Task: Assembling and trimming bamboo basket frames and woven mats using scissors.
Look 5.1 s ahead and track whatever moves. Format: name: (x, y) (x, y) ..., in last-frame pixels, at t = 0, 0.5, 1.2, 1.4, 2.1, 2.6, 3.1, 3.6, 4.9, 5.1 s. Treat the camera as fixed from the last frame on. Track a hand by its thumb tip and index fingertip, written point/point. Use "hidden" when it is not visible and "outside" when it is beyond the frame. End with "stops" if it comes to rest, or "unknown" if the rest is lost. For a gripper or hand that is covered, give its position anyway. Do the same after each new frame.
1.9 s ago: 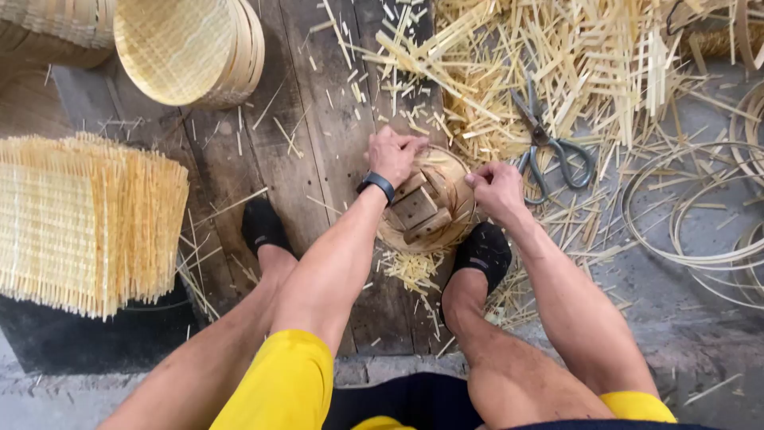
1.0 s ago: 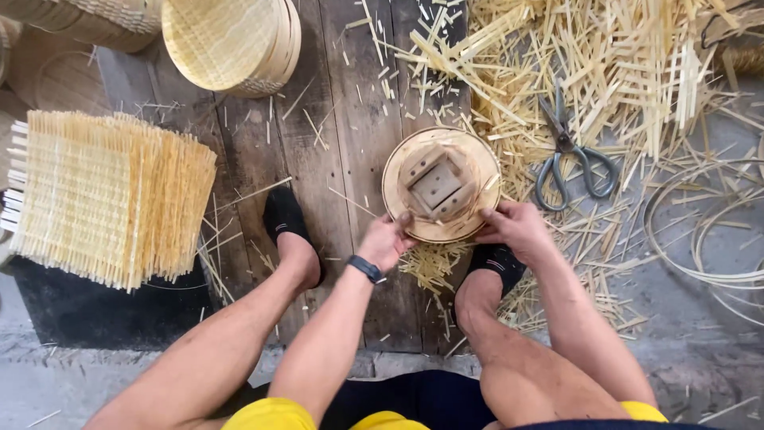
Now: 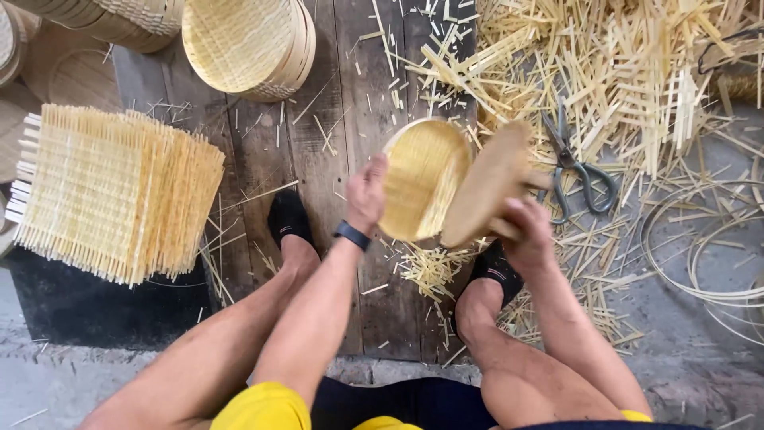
round wooden mold with legs: (492, 185) (545, 200) (535, 204) (533, 202) (454, 177) (422, 185) (413, 175) (413, 175) hidden hidden
round woven bamboo tray: (424, 179) (401, 181) (234, 30) (235, 33) (243, 33) stops
woven bamboo mat: (84, 193) (84, 193) (84, 193) (84, 193) (84, 193) (69, 198) (111, 208) outside (416, 178) (416, 178)
thin bamboo hoop: hidden hidden hidden hidden hidden hidden hidden hidden (748, 246) (761, 255)
left hand: (377, 156)/(388, 166) (446, 229)/(447, 201) (258, 93)/(268, 75) (259, 99)/(264, 75) (187, 183)/(111, 146) (106, 215)/(97, 208) (191, 243)/(159, 216) (199, 216)/(197, 191) (339, 166)/(309, 151) (339, 164)/(312, 148)
right hand: (514, 206)/(503, 195) (574, 219)/(547, 196) (566, 217)/(544, 200) (565, 216)/(542, 200) (500, 181)/(474, 169) (478, 218)/(468, 208) (477, 222)/(469, 218) (494, 207)/(487, 203) (674, 283)/(697, 280) (690, 289)/(694, 287)

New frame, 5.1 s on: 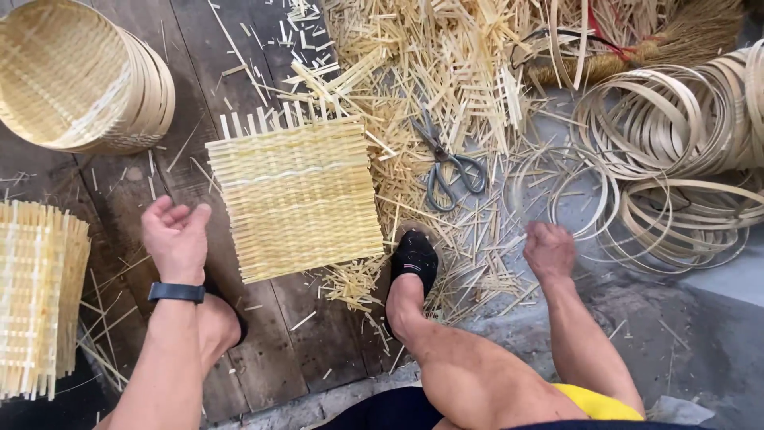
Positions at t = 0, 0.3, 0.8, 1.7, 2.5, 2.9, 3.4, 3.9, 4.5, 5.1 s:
thin bamboo hoop: (556, 193) (548, 195) (442, 172) (380, 294) (297, 187) (304, 200) (305, 209) (308, 199) (313, 203) (303, 197)
left hand: (211, 211)/(176, 203) (243, 195)/(197, 173) (333, 161)/(355, 152) (272, 175)/(303, 235) (207, 179)/(227, 192) (249, 210)/(240, 204) (255, 224)/(246, 220) (260, 221)/(250, 217) (254, 180)/(254, 180) (282, 152)/(287, 148)
right hand: (529, 232)/(531, 230) (530, 234)/(542, 232) (419, 287)/(423, 267) (313, 223)/(321, 219) (378, 139)/(357, 151) (354, 186)/(360, 176) (354, 183)/(359, 175) (357, 184)/(365, 176) (310, 238)/(313, 183) (299, 158)/(288, 140)

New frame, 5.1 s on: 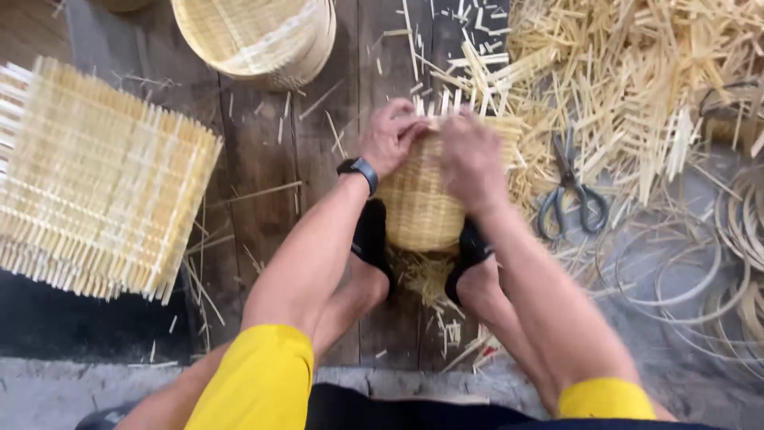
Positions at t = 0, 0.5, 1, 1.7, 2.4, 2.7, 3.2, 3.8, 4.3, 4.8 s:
round wooden mold with legs: hidden hidden (412, 194) (435, 187) (429, 194) (431, 198) (433, 205) (432, 196) (440, 201) (441, 205)
woven bamboo mat: (430, 179) (422, 209) (430, 234) (467, 202) (451, 205) (455, 214) (460, 214) (455, 204) (471, 208) (474, 214)
thin bamboo hoop: (427, 185) (421, 201) (409, 201) (432, 190) (427, 195) (427, 202) (430, 204) (427, 196) (438, 199) (439, 205)
large grey-handled scissors: (568, 180) (568, 180) (568, 180) (566, 216) (544, 221) (541, 231) (536, 225) (545, 232) (513, 205) (523, 203)
left hand: (423, 130)/(426, 126) (415, 134)/(410, 130) (402, 231)/(414, 232) (451, 220)/(428, 158) (429, 217)/(442, 164) (469, 218)/(439, 161) (428, 246)/(466, 206) (440, 232)/(425, 158) (447, 228)/(428, 158) (437, 237)/(450, 163)
right hand: (444, 146)/(442, 124) (490, 132)/(482, 124) (564, 239)/(568, 232) (521, 237)/(537, 238) (497, 237)/(503, 243) (501, 243)/(512, 251) (499, 238)/(509, 244) (511, 243)/(529, 252) (503, 223)/(530, 218) (526, 216)/(543, 211)

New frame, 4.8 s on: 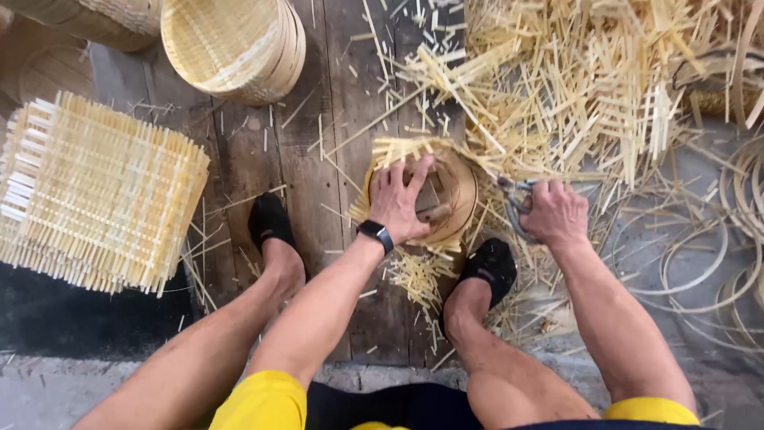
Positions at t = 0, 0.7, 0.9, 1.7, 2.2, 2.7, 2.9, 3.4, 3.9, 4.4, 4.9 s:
large grey-handled scissors: (506, 185) (499, 178) (491, 179) (495, 179) (491, 178) (490, 173) (502, 171) (498, 178) (503, 178) (501, 197) (497, 182)
left hand: (427, 227)/(426, 153) (433, 218)/(423, 150) (430, 225)/(436, 158) (452, 215)/(445, 166) (428, 237)/(461, 203) (431, 232)/(446, 169) (443, 225)/(435, 164) (420, 229)/(456, 180) (466, 199)/(419, 158) (468, 197)/(416, 157) (450, 222)/(437, 163)
right hand: (524, 201)/(543, 194) (519, 200)/(539, 191) (497, 196)/(530, 178) (499, 200)/(531, 179) (500, 198)/(530, 182) (518, 186)/(529, 178) (511, 190)/(540, 181) (502, 199)/(534, 187) (504, 201)/(536, 182) (505, 219)/(524, 225) (515, 200)/(533, 198)

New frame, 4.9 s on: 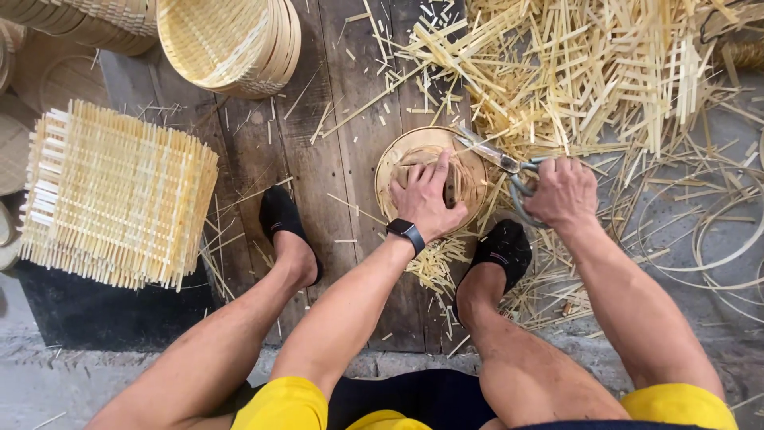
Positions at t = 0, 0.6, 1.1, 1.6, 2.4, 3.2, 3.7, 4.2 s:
round wooden mold with legs: (432, 180) (436, 183) (435, 197) (428, 196) (444, 207) (437, 174) (437, 179) (457, 195)
woven bamboo mat: (431, 182) (434, 184) (434, 196) (428, 195) (446, 202) (438, 177) (427, 174) (436, 191)
thin bamboo hoop: (431, 182) (434, 184) (434, 196) (428, 195) (446, 202) (438, 177) (427, 174) (436, 191)
large grey-handled scissors: (509, 165) (518, 165) (499, 160) (538, 145) (567, 145) stops
left hand: (460, 209)/(443, 149) (448, 222)/(462, 173) (433, 234)/(466, 208) (456, 223)/(457, 212) (440, 146)/(430, 148) (394, 204)/(406, 204) (390, 203)/(397, 203) (404, 176)/(413, 164)
right hand: (532, 182)/(553, 178) (539, 182)/(562, 175) (512, 185)/(549, 157) (540, 177)/(573, 162) (488, 191)/(495, 194) (483, 205)/(476, 204) (457, 213)/(517, 153) (440, 230)/(481, 169)

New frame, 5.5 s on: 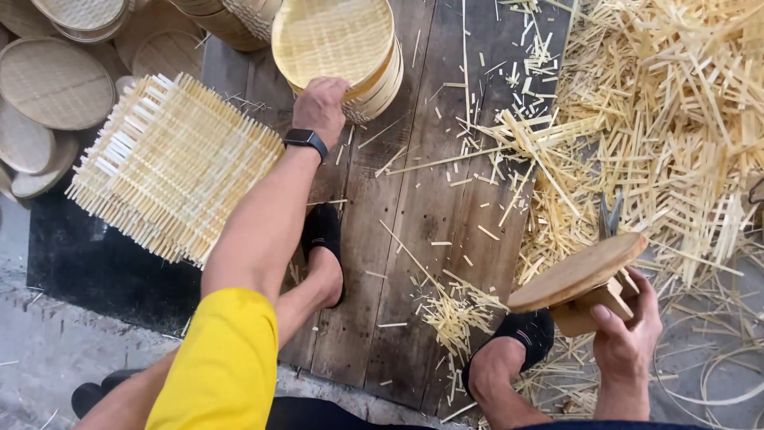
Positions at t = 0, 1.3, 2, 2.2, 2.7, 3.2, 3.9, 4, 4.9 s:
round wooden mold with legs: (579, 278) (484, 222) (481, 225) (483, 226) (485, 218) (470, 212) hidden hidden hidden
woven bamboo mat: (174, 167) (174, 167) (174, 167) (174, 167) (197, 167) (230, 99) (487, 209) (487, 206) (493, 207)
left hand: (330, 98)/(345, 84) (358, 132)/(350, 104) (338, 109)/(360, 93) (339, 108)/(360, 94) (262, 212)/(221, 167) (274, 163)/(273, 155) (425, 211)/(418, 203) (428, 210)/(423, 200) (430, 197)/(406, 170)
right hand: (603, 308)/(626, 266) (516, 256)/(504, 261) (513, 265)/(501, 273) (515, 265)/(502, 275) (507, 264)/(493, 274) (540, 256)/(521, 256) (528, 243)/(532, 238) (532, 240)/(542, 234) (678, 369)/(683, 371)

